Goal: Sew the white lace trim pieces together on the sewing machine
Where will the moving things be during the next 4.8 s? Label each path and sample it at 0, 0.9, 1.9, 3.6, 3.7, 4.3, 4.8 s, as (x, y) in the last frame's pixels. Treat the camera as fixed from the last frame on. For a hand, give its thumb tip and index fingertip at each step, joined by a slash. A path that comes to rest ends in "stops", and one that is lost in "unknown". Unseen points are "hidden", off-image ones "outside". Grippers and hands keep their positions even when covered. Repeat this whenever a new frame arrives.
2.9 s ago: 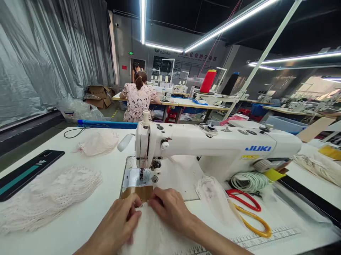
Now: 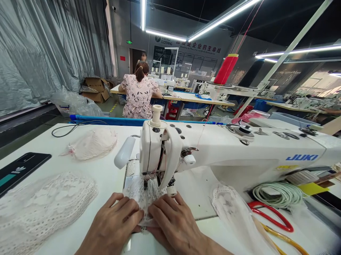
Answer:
white lace piece with sheer mesh: (144, 202) (146, 197) (140, 184) (114, 252) (128, 250) (132, 245) (130, 236)
left hand: (138, 211)/(145, 216) (144, 216)/(150, 217) (141, 206)/(147, 201) unknown
right hand: (149, 221)/(151, 215) (158, 218)/(158, 225) (157, 245)/(152, 204) outside outside (161, 246)/(153, 245) (158, 229)/(151, 233)

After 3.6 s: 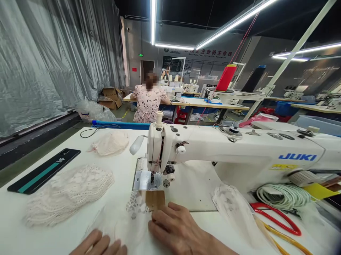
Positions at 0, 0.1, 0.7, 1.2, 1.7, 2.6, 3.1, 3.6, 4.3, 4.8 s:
white lace piece with sheer mesh: (128, 220) (138, 217) (141, 218) (139, 213) (140, 213) (148, 204) (141, 186) (127, 177) (132, 174) (126, 168)
right hand: (156, 229)/(156, 232) (158, 227)/(154, 230) (162, 218)/(157, 220) (161, 209)/(156, 213) (158, 207)/(153, 210) (154, 212)/(158, 207) (151, 215)/(154, 192) (153, 215)/(155, 193) (155, 210)/(155, 194) (152, 209)/(153, 192)

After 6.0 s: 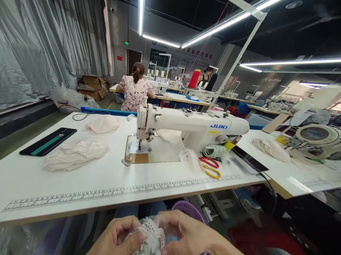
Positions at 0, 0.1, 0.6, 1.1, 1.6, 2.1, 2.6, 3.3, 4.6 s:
white lace piece with sheer mesh: (149, 239) (144, 251) outside outside outside outside outside outside (141, 253)
left hand: (145, 234)/(139, 246) (142, 240)/outside outside outside outside outside outside/(140, 250) (142, 248)/outside (142, 240)/(139, 246)
right hand: outside/(157, 241) outside/(155, 250) outside outside outside/(150, 245) outside/(145, 254) outside outside outside

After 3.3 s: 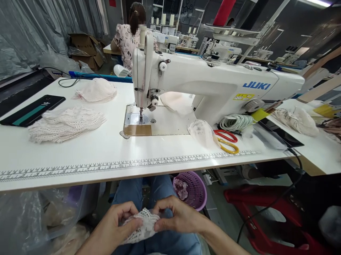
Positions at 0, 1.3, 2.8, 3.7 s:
white lace piece with sheer mesh: (141, 225) (143, 224) (148, 220) (138, 212)
left hand: (145, 218)/(136, 226) (144, 213)/(142, 214) (148, 210)/(146, 220) (138, 202)/(136, 211)
right hand: (153, 232)/(153, 224) (162, 231)/(156, 224) (154, 238)/(155, 226) (146, 210)/(153, 208)

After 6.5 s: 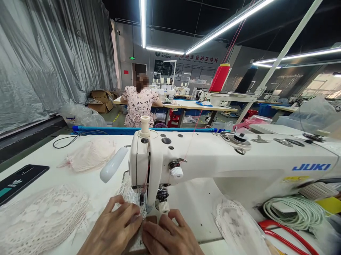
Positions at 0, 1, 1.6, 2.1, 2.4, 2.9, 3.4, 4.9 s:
white lace piece with sheer mesh: (131, 197) (128, 204) hidden hidden hidden hidden hidden (152, 216)
left hand: (133, 218)/(146, 221) (128, 189)/(132, 190) unknown
right hand: (147, 235)/(145, 233) (145, 249)/(142, 232) unknown

